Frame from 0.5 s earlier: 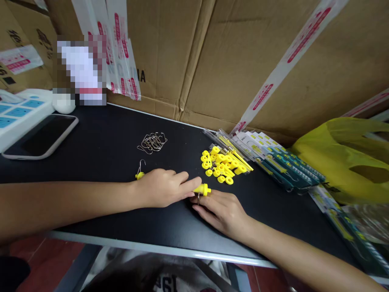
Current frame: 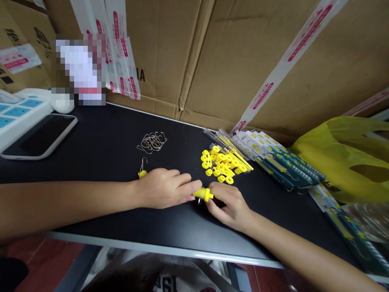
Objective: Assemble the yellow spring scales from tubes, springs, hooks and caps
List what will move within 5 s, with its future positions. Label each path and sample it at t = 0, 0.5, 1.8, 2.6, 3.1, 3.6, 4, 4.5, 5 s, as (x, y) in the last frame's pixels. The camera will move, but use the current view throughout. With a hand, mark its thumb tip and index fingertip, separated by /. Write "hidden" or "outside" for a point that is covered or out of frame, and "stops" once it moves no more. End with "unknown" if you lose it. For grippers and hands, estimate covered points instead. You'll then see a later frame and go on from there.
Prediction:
yellow spring scale with metal hook: (201, 193) (203, 210) (197, 178) (195, 178) (193, 177) (194, 177) (192, 183) stops
left hand: (193, 197)/(197, 184) (190, 200)/(197, 201) (197, 187)/(190, 181) (198, 185)/(187, 187) (196, 184)/(183, 187) (197, 185)/(184, 188) (195, 191)/(181, 193) stops
right hand: (207, 198)/(207, 203) (206, 200)/(203, 199) (201, 179)/(199, 175) (200, 178)/(197, 174) (197, 178)/(196, 176) (199, 178)/(196, 176) (199, 183)/(194, 180) (198, 179)/(195, 177) (196, 181)/(193, 178)

